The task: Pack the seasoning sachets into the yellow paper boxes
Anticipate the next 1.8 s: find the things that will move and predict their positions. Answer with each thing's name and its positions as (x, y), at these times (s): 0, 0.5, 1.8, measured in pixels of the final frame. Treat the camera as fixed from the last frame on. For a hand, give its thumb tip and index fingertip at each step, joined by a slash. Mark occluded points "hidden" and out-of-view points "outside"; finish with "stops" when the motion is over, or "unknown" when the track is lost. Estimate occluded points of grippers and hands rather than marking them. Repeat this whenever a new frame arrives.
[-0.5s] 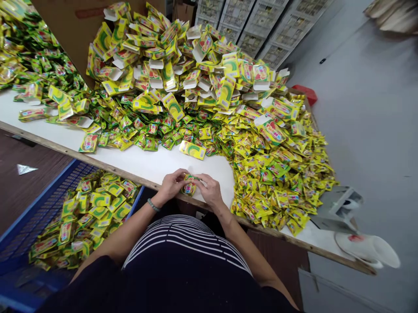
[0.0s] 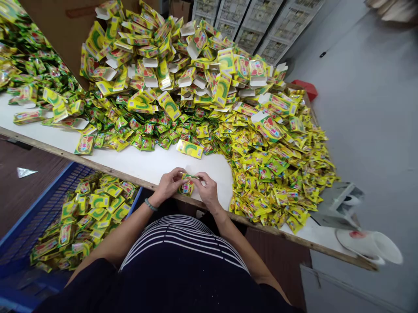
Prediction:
right hand: (193, 178)/(195, 176) (190, 176)/(189, 175) (190, 177)/(185, 173)

